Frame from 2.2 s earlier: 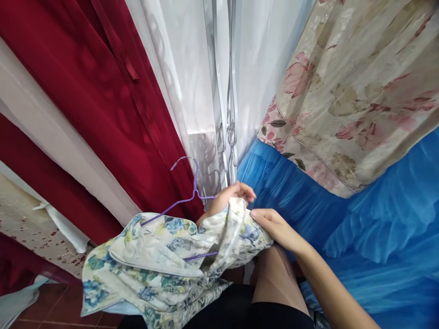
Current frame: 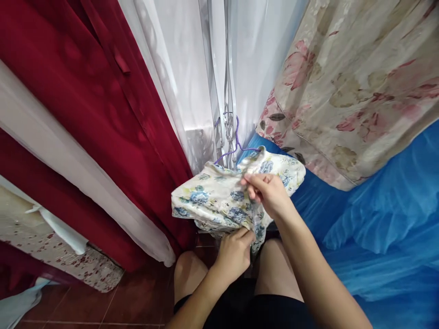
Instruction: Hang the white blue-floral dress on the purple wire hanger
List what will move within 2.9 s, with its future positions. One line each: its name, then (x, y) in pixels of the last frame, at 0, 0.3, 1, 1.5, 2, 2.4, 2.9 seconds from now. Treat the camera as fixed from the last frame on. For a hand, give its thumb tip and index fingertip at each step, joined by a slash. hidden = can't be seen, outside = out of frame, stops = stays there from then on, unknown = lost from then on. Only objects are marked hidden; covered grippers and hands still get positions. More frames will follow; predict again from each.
white blue-floral dress: (232, 201) (232, 198) (236, 197) (256, 214) (271, 269) (266, 257) (223, 204)
left hand: (246, 245)/(256, 245) (244, 223)/(248, 222) unknown
right hand: (246, 175)/(248, 190) (247, 172)/(242, 183) (229, 208)/(232, 221) (256, 233)/(258, 229) (270, 242)/(270, 245) (286, 262)/(299, 258) (252, 184)/(261, 194)

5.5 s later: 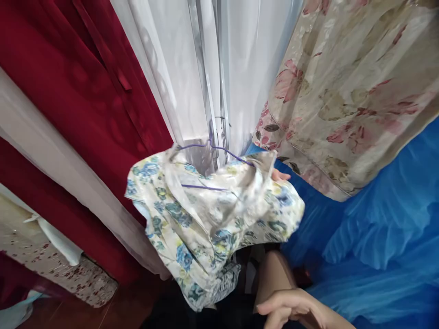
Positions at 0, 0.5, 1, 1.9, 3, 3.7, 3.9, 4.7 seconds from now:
white blue-floral dress: hidden hidden (210, 219) (220, 212) (227, 207) (249, 276) (273, 254) (225, 222)

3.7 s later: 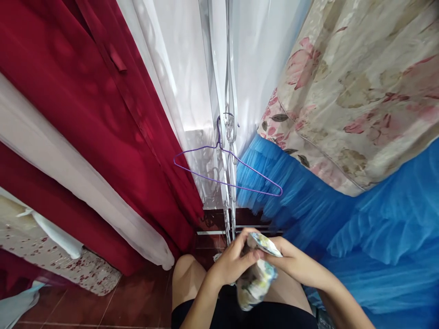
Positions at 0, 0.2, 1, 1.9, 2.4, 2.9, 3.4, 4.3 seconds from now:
white blue-floral dress: (257, 272) (282, 250) (230, 217) (231, 198) (175, 291) (242, 223) (237, 219) (242, 209)
purple wire hanger: (219, 154) (219, 154) (219, 154) (202, 138) (175, 209) (260, 145) (234, 155) (240, 153)
left hand: (264, 255)/(264, 237) (262, 265)/(259, 265) (178, 208)/(179, 206) (177, 157)/(179, 160) (205, 175)/(213, 184) unknown
right hand: (257, 255)/(262, 264) (288, 223)/(297, 229) (255, 172)/(249, 165) (298, 140)/(284, 146) (250, 208)/(242, 204) (323, 180)/(320, 188) (310, 191)/(312, 192) (239, 241)/(248, 257)

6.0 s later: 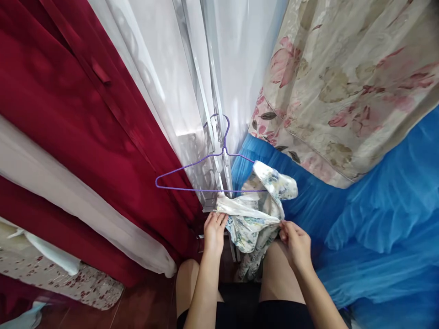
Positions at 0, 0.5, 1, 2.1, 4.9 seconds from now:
white blue-floral dress: (255, 218) (252, 249) (252, 272) (225, 216) hidden
left hand: (217, 212)/(216, 214) (253, 228)/(258, 228) (218, 268)/(211, 269) (168, 189)/(171, 190) unknown
right hand: (281, 219)/(279, 229) (252, 249)/(246, 258) (268, 243)/(265, 246) (255, 182)/(248, 176) outside/(257, 312)

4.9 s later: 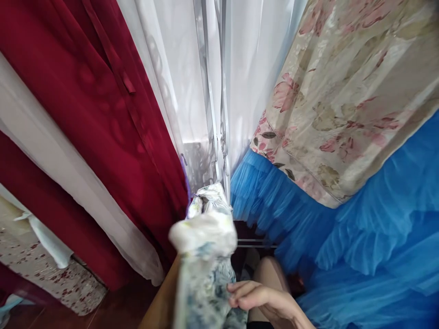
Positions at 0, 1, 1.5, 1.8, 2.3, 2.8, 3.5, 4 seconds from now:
white blue-floral dress: hidden hidden hidden (206, 223) (217, 213) (219, 216) (207, 216) (227, 221)
right hand: outside/(243, 308) (278, 311)/(249, 285) (248, 268)/(239, 275) (222, 238)/(225, 247) (218, 249)/(224, 263) (217, 181)/(216, 190) (218, 199)/(222, 206) (235, 229)/(241, 239)

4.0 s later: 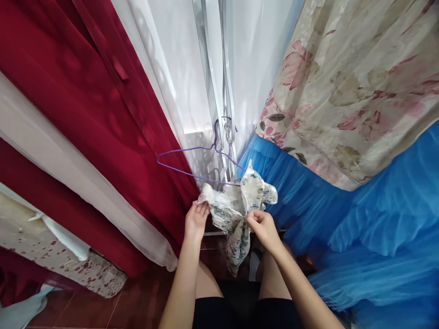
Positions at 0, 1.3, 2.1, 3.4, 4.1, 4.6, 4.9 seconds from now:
white blue-floral dress: (237, 210) (239, 211) (235, 208) (245, 208) (230, 208) (239, 205) (239, 200)
purple wire hanger: (213, 154) (213, 154) (213, 154) (252, 133) (236, 155) stops
left hand: (196, 197)/(198, 203) (215, 221)/(211, 228) (183, 166)/(183, 169) unknown
right hand: (245, 217)/(253, 227) (257, 169)/(247, 160) (278, 169)/(277, 176) (317, 168)/(313, 170) (238, 232)/(241, 240) (238, 240)/(240, 254) (251, 206)/(252, 222)

